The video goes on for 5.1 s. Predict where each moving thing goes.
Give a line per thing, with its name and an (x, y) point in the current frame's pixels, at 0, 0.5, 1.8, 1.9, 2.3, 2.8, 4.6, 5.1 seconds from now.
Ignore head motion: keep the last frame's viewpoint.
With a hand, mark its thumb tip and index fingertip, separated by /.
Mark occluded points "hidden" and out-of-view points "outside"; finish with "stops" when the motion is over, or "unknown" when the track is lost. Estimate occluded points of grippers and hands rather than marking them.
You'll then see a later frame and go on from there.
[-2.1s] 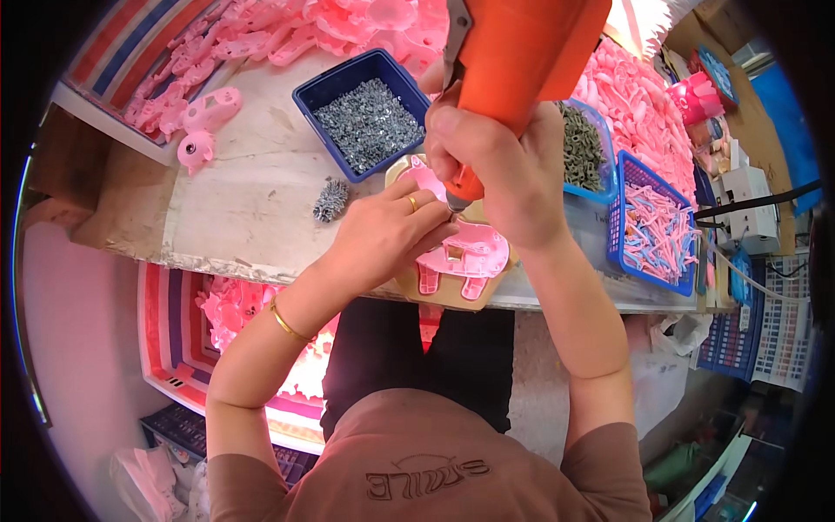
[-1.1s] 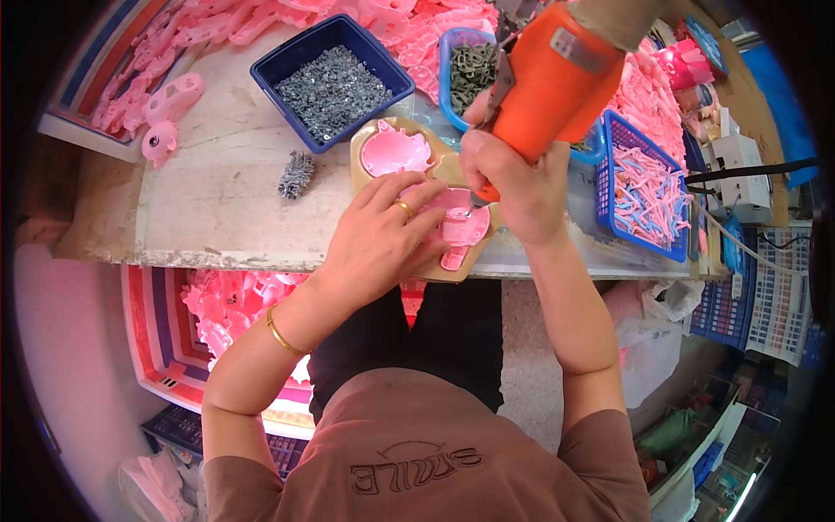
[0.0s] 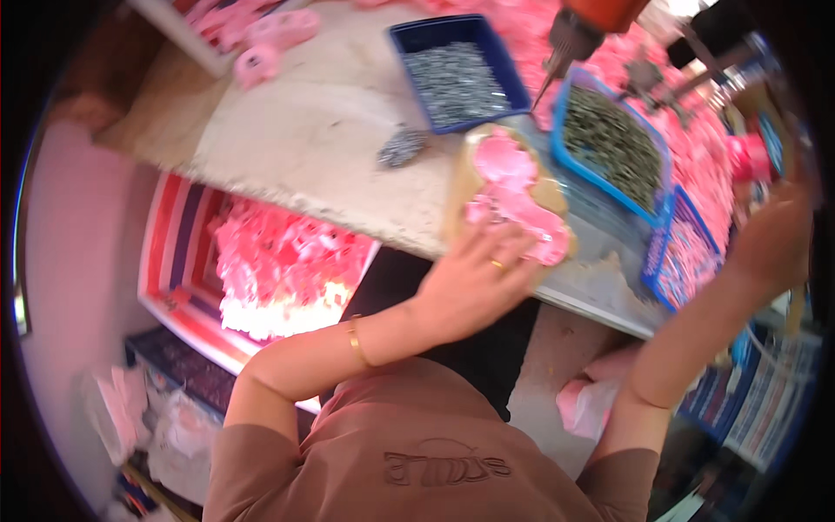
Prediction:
black pneumatic screwdriver: (711, 33) hidden (695, 105) (712, 95) (725, 33) stops
pink toy body shell: (511, 202) (503, 211) (504, 207) (505, 206) (286, 263) hidden hidden hidden
left hand: (515, 290)/(528, 256) (494, 267)/(508, 232) (483, 253)/(490, 221) (480, 251)/(486, 224) (252, 309)/(250, 293) (351, 290)/(358, 271) (276, 331)/(270, 314) (299, 261)/(289, 271)

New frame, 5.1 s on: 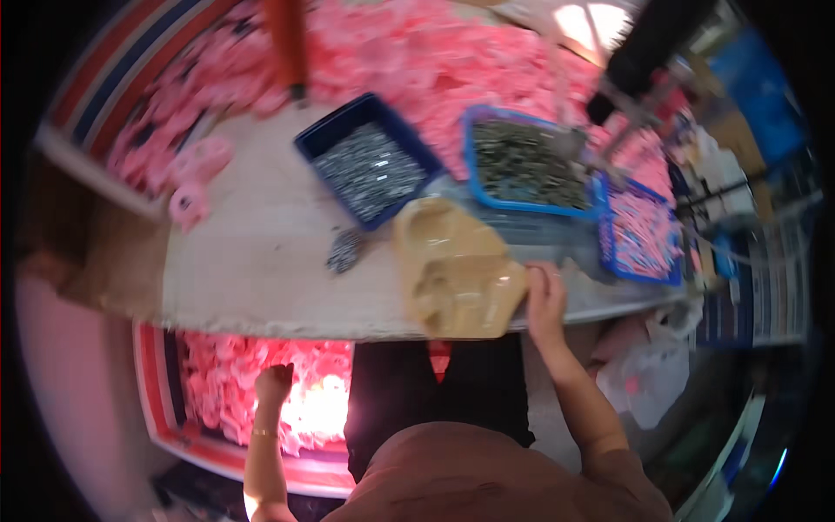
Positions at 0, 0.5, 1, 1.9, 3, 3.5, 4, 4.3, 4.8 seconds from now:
pink toy body shell: hidden hidden hidden hidden hidden hidden (261, 150) (419, 278) (464, 268)
pink toy leg piece: hidden hidden hidden (526, 281) (497, 317) stops
left hand: (291, 364)/(284, 376) (427, 386)/(403, 395) (499, 353)/(495, 350) (493, 322)/(521, 304) (339, 247)/(342, 234) (319, 92)/(323, 79) (244, 191)/(239, 175) (407, 340)/(450, 302) (460, 318)/(471, 266)
right hand: (537, 272)/(527, 269) (627, 161)/(630, 152) (619, 134)/(626, 127) (596, 115)/(601, 115) (450, 288)/(454, 272) (459, 294)/(453, 281) (457, 285)/(454, 277) (496, 242)/(487, 238) (505, 309)/(504, 261)

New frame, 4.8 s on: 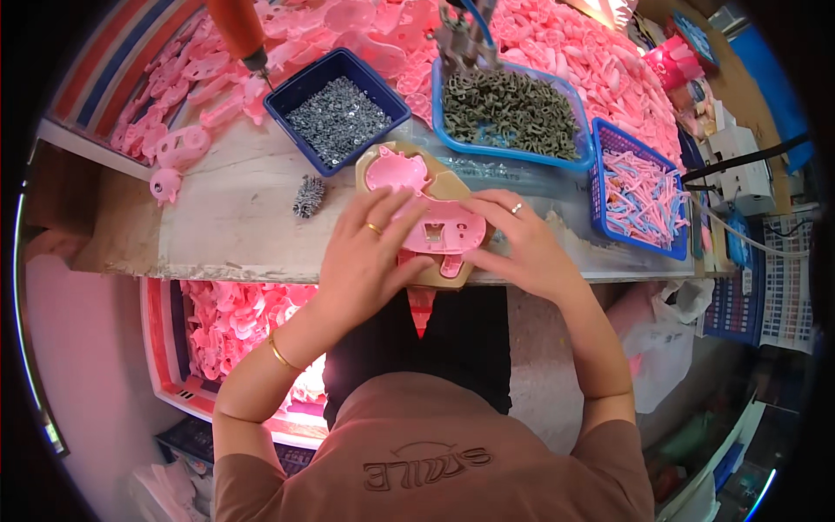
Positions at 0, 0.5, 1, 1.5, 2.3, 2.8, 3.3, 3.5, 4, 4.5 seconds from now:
pink lever with ring end: hidden hidden hidden hidden hidden (581, 183) (519, 217) (520, 210) (493, 246) (488, 237)
small olive plastic clip: hidden hidden hidden hidden (484, 204) (474, 216) (478, 219) (488, 220) (476, 225) (470, 234)
left hand: (420, 265)/(427, 209) (413, 253)/(419, 198) (409, 257)/(417, 197) (415, 260)/(414, 198) (444, 197)/(453, 179) (447, 200)/(453, 198) (458, 201)/(460, 204) (477, 225)/(476, 225) (462, 207)/(464, 215) (457, 216)/(460, 220)
right hand: (468, 257)/(466, 206) (461, 255)/(456, 208) (482, 199)/(478, 169) (505, 122)/(498, 108) (602, 183)/(605, 183) (558, 182)/(571, 180) (495, 226)/(507, 203) (495, 219)/(502, 200) (483, 239)/(482, 259) (479, 246)/(481, 228)

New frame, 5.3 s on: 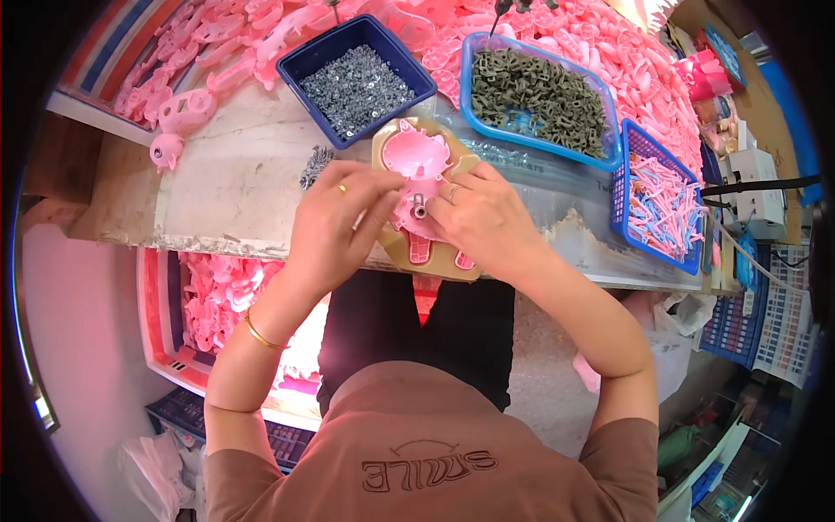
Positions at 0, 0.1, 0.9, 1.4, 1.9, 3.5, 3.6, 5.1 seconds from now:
orange electric screwdriver: (333, 4) (333, 4) (333, 4) (333, 4) hidden (556, 56) (557, 58) (582, 94)
pink toy body shell: (424, 193) (424, 193) (424, 193) (424, 193) (424, 193) (439, 196) stops
left hand: (388, 193)/(392, 178) (402, 216)/(410, 198) (403, 238)/(415, 218) (401, 237)/(414, 216) (339, 116)/(336, 111) (456, 228)/(458, 204) (457, 230)/(459, 204) (473, 233)/(476, 204)
right hand: (441, 217)/(443, 212) (439, 218)/(443, 212) (468, 223)/(472, 211) (471, 221)/(477, 217) unknown

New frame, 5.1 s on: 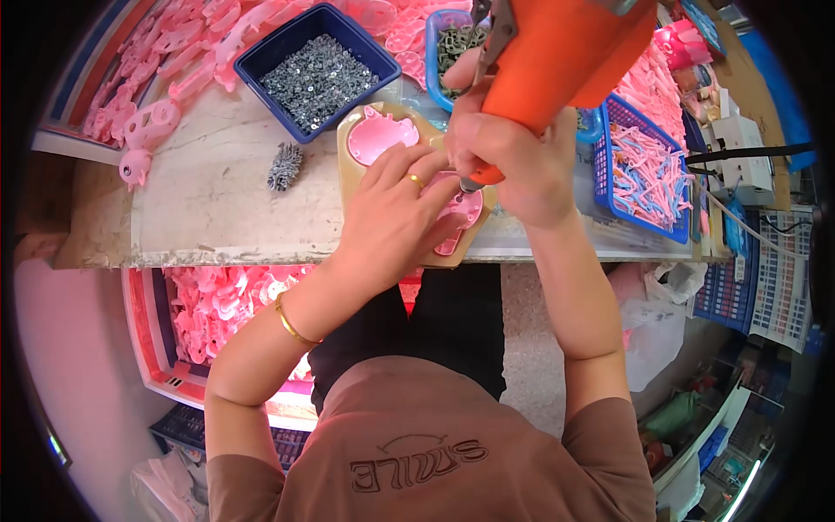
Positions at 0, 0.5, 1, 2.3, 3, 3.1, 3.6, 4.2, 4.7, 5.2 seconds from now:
orange electric screwdriver: (555, 63) (558, 69) (532, 65) outside stops
pink toy body shell: (411, 185) (412, 186) (420, 189) (420, 180) (422, 190) (426, 184) (317, 281) hidden hidden hidden
pink toy leg piece: (446, 244) (446, 244) (446, 244) (446, 244) (446, 244) (446, 244) (346, 348) hidden hidden hidden
pink toy leg piece: hidden hidden hidden hidden hidden hidden hidden hidden (462, 177) (442, 203)
left hand: (451, 217)/(450, 187) (459, 216)/(457, 192) (446, 228)/(439, 185) (417, 239)/(419, 198) (414, 239)/(417, 198) (412, 238)/(417, 198) (282, 338)/(277, 313) (366, 262)/(379, 212) (446, 207)/(477, 173) (430, 240)/(451, 205)

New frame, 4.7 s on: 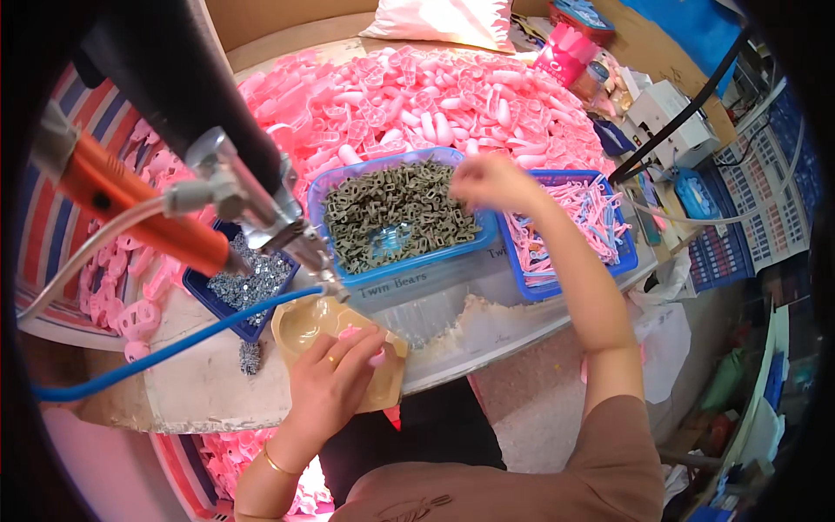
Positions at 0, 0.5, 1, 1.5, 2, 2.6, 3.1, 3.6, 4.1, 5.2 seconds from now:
pink toy body shell: hidden hidden hidden hidden hidden hidden hidden (200, 213) (202, 362) (344, 348)
pink toy leg piece: (364, 346) (357, 369) (357, 376) (366, 378) (373, 382) (382, 379) stops
pink toy leg piece: hidden hidden hidden hidden (519, 144) (363, 353) (339, 383) (336, 384) (324, 389) hidden
left hand: (373, 361)/(381, 332) (371, 388)/(372, 363) (371, 394)/(370, 367) (377, 397)/(379, 370) (379, 402)/(384, 376) (394, 416)/(395, 398) (269, 374)/(263, 365) (193, 237)/(180, 215) (160, 333)/(167, 335) (367, 380)/(347, 334)
right hand: (455, 198)/(456, 195) (497, 122)/(489, 116) (499, 132)/(492, 119) (517, 133)/(518, 117) (524, 148)/(526, 145) (393, 360)/(367, 342) (364, 402)/(338, 390) (347, 393)/(338, 386) (319, 394)/(287, 376) (391, 371)/(371, 329)

